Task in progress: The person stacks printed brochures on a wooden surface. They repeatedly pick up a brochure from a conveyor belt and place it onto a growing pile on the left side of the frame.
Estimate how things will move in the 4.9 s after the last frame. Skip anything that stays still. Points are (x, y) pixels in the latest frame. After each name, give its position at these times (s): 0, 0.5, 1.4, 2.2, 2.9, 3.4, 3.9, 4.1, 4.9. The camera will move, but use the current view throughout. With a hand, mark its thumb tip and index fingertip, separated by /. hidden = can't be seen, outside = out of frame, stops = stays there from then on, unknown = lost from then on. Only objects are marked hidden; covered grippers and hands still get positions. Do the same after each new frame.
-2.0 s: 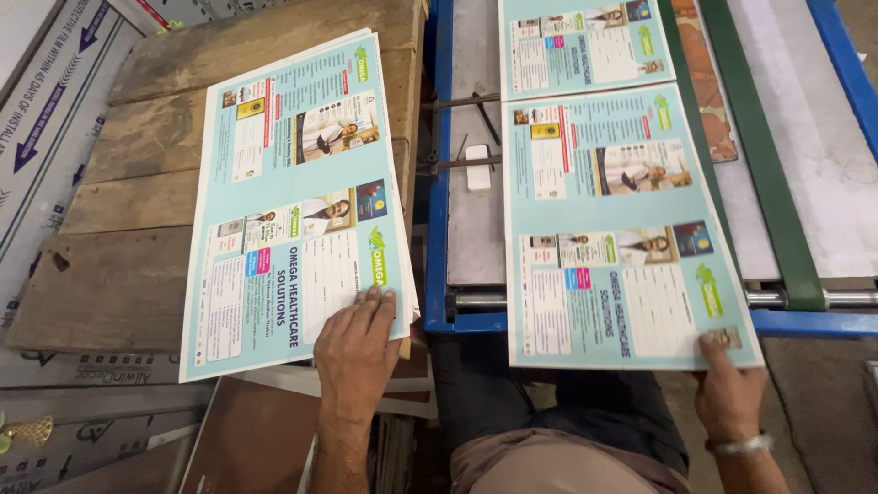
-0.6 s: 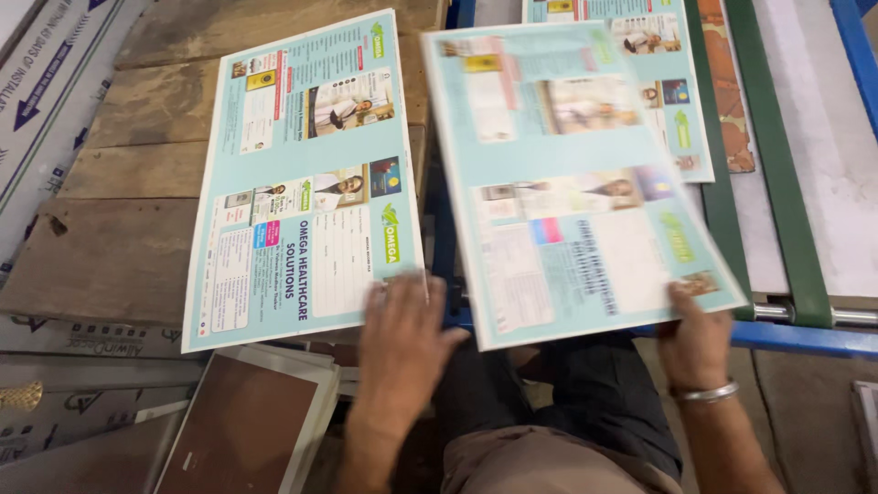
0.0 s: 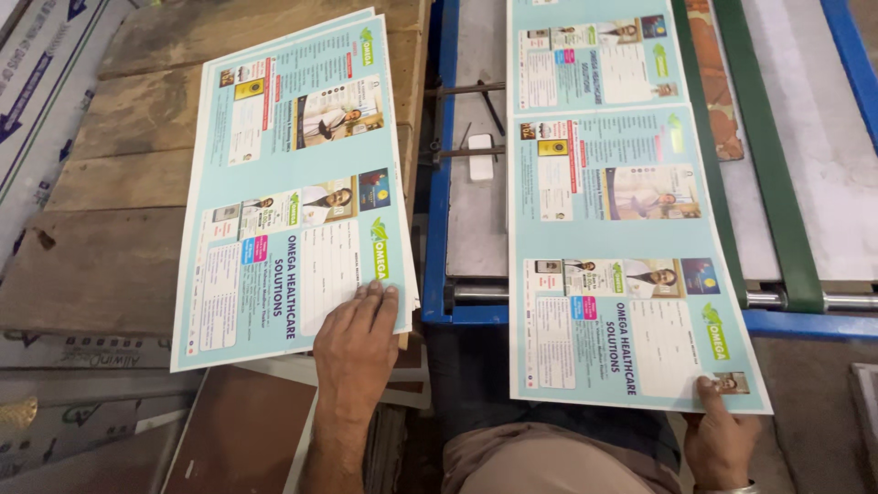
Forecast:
light blue printed brochure: (626, 250) (625, 188) (608, 45) (608, 45) (608, 45) hidden hidden hidden hidden
light blue printed brochure: (291, 185) (291, 185) (423, 182) (632, 231) (617, 170) (572, 51) stops
light blue printed brochure: hidden hidden (298, 160) (298, 160) (298, 160) (285, 193) (552, 169) (620, 185) (622, 198)
left hand: (388, 316)/(391, 288) (395, 320)/(394, 291) (518, 363)/(504, 304) (393, 298)/(385, 275) (394, 310)/(392, 285) (402, 298)/(412, 271) (431, 319)/(401, 269) (389, 300)/(380, 264) (386, 306)/(382, 282)
right hand: (705, 380)/(714, 362) (694, 293)/(701, 279) (523, 316)/(510, 286) (725, 364)/(728, 354) (691, 285)/(689, 270) (587, 315)/(564, 296) (675, 276)/(682, 250) (720, 290)/(736, 269) (706, 319)/(712, 310)

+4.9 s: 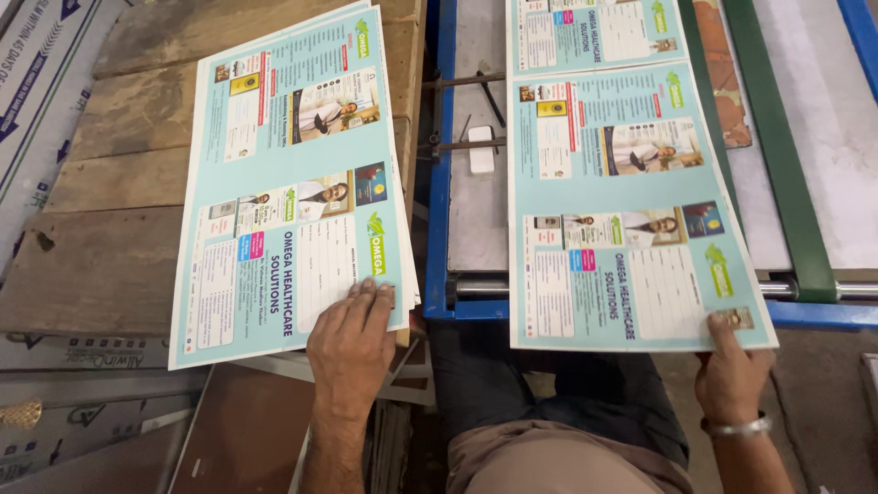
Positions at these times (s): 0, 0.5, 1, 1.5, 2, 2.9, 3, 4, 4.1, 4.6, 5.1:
light blue printed brochure: (628, 202) outside outside outside outside outside outside hidden hidden hidden hidden
light blue printed brochure: (291, 176) (291, 176) (417, 190) (624, 159) (621, 233) outside stops
light blue printed brochure: hidden hidden (242, 183) (242, 183) (242, 183) (265, 181) (266, 181) (642, 182) (634, 198) (634, 193) (575, 4)
left hand: (389, 309)/(384, 286) (382, 326)/(381, 290) (517, 335)/(509, 284) (396, 311)/(383, 266) (387, 303)/(387, 278) (353, 306)/(357, 277) (329, 291)/(330, 263) (391, 295)/(382, 263) (390, 296)/(383, 268) (391, 303)/(385, 278) (385, 321)/(383, 280)
right hand: (715, 317)/(721, 307) (688, 290)/(669, 283) (559, 324)/(535, 294) (727, 272)/(732, 262) (727, 368)/(726, 359) (659, 290)/(639, 282) (649, 295)/(627, 285) (740, 302)/(744, 293) (734, 327)/(738, 311) (722, 310)/(719, 305) (690, 275)/(674, 266)

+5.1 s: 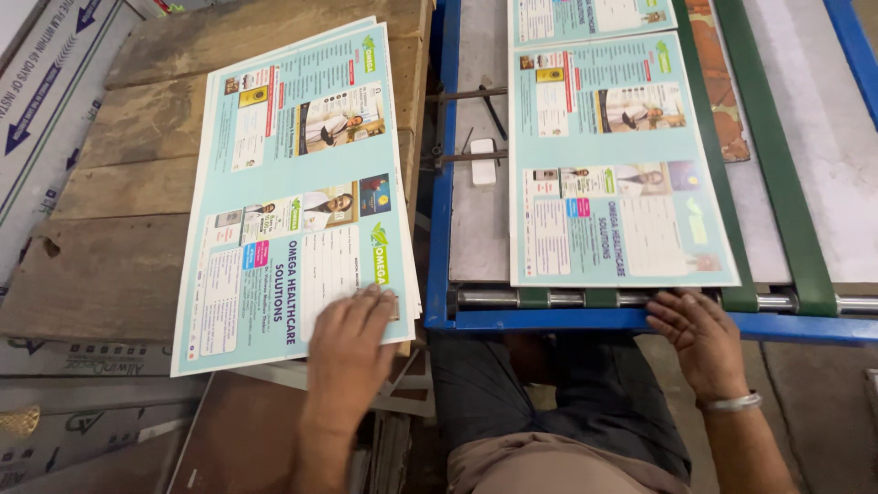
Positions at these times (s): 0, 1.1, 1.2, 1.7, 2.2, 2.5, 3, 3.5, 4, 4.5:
light blue printed brochure: (295, 189) (632, 202) (630, 216) (623, 228) (583, 36) stops
light blue printed brochure: hidden (296, 187) (296, 187) (296, 187) (296, 187) (288, 191) (487, 191) (639, 214) (625, 226) (582, 40)
left hand: (389, 339)/(388, 297) (395, 311)/(390, 276) (395, 317)/(391, 280) (397, 315)/(394, 288) (396, 326)/(394, 290) (333, 301)/(335, 271) (509, 356)/(484, 299) (396, 308)/(396, 280) (399, 316)/(400, 293) (394, 334)/(396, 293)
right hand: (689, 297)/(673, 288) (738, 313)/(748, 297) (737, 336)/(746, 320) (717, 352)/(716, 350) (691, 294)/(675, 288) (657, 312)/(637, 300) (617, 289)/(617, 291) (739, 337)/(744, 326) (722, 353)/(717, 358) (707, 298)/(690, 292)

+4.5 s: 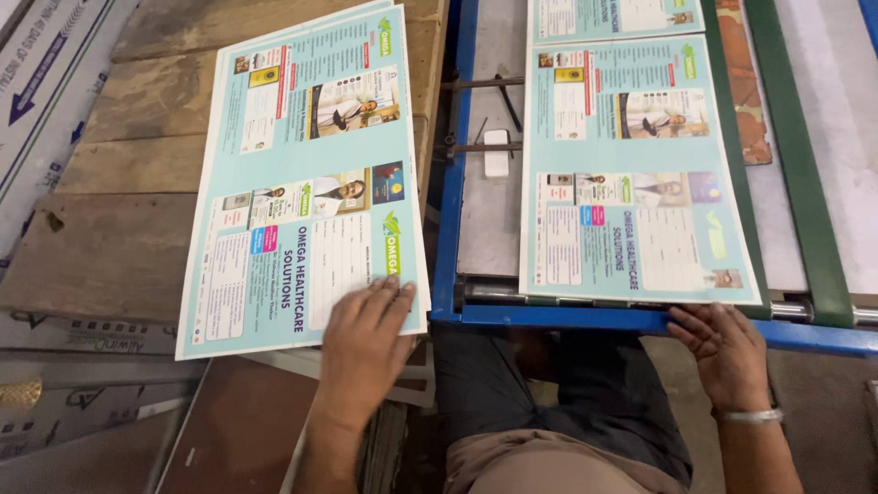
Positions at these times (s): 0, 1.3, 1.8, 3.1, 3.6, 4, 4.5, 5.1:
light blue printed brochure: (305, 176) (649, 219) (640, 222) (612, 20) (612, 20) (612, 20) (612, 20) hidden
light blue printed brochure: hidden (307, 168) (307, 168) (523, 183) (654, 221) (637, 222) (602, 10) (602, 10)
light blue printed brochure: hidden hidden hidden (302, 168) (302, 168) (302, 168) (302, 168) (429, 180)
left hand: (402, 330)/(406, 289) (404, 304)/(399, 263) (401, 313)/(402, 280) (503, 348)/(477, 290) (404, 304)/(401, 275) (392, 303)/(389, 276) (390, 321)/(390, 279) (553, 352)/(539, 296)
right hand: (720, 303)/(703, 296) (753, 347)/(759, 337) (735, 348)/(725, 355) (639, 299)/(637, 290) (744, 356)/(753, 341) (722, 359)/(725, 350) (705, 301)/(689, 293) (568, 316)/(552, 290)

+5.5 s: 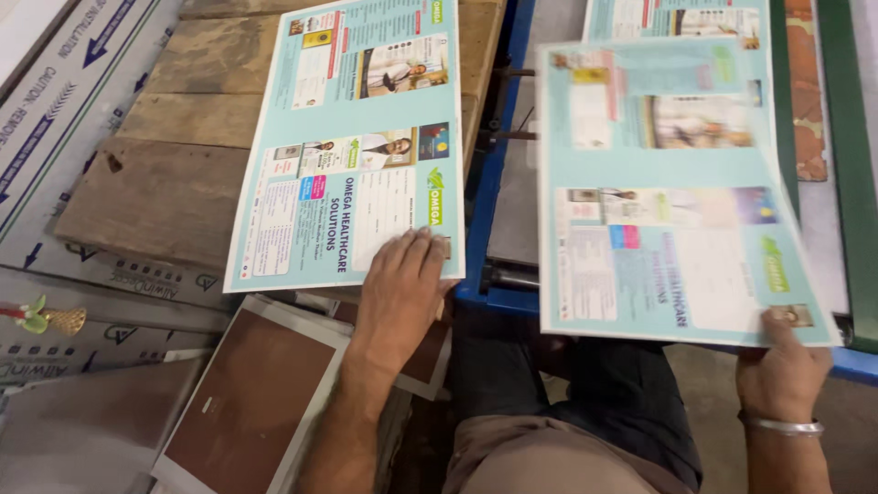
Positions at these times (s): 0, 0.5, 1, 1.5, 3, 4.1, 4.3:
light blue printed brochure: (669, 181) (682, 251) (687, 208) outside stops
light blue printed brochure: (354, 130) (354, 130) (354, 130) (354, 130) (693, 248) (720, 114) (712, 96)
left hand: (449, 282)/(437, 239) (433, 271)/(436, 246) (438, 285)/(437, 251) (442, 295)/(439, 258) (428, 287)/(433, 259) (423, 316)/(425, 275) (424, 316)/(428, 276)
right hand: (768, 313)/(785, 289) (763, 401)/(770, 391) (757, 330)/(764, 319) (731, 326)/(711, 317) (749, 387)/(763, 380) (727, 235)/(721, 225) (730, 224)/(714, 218)

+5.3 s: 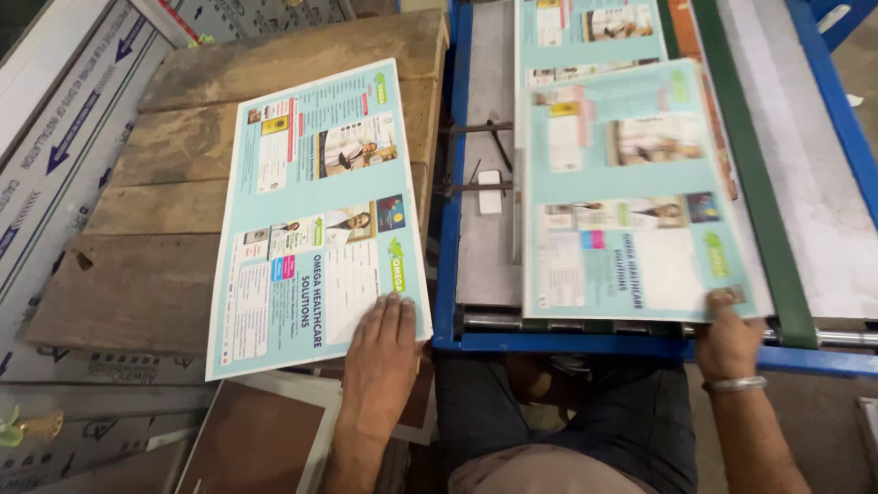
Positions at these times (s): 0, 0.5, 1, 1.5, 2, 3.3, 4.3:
light blue printed brochure: (634, 192) (627, 209) (607, 143) (607, 143) (607, 143) (607, 143) hidden
light blue printed brochure: (318, 209) (318, 209) (318, 209) (429, 217) (624, 202) (586, 41) (586, 41)
light blue printed brochure: hidden hidden hidden (270, 216) (270, 216) (314, 211) (639, 203)
left hand: (420, 338)/(406, 300) (412, 346)/(406, 312) (411, 358)/(409, 320) (520, 350)/(517, 311) (403, 334)/(399, 302) (348, 339)/(349, 303) (405, 327)/(404, 302)
right hand: (713, 294)/(719, 283) (699, 321)/(706, 313) (671, 278)/(658, 274) (558, 337)/(539, 315) (725, 302)/(735, 287) (659, 310)/(643, 303) (726, 304)/(735, 291)

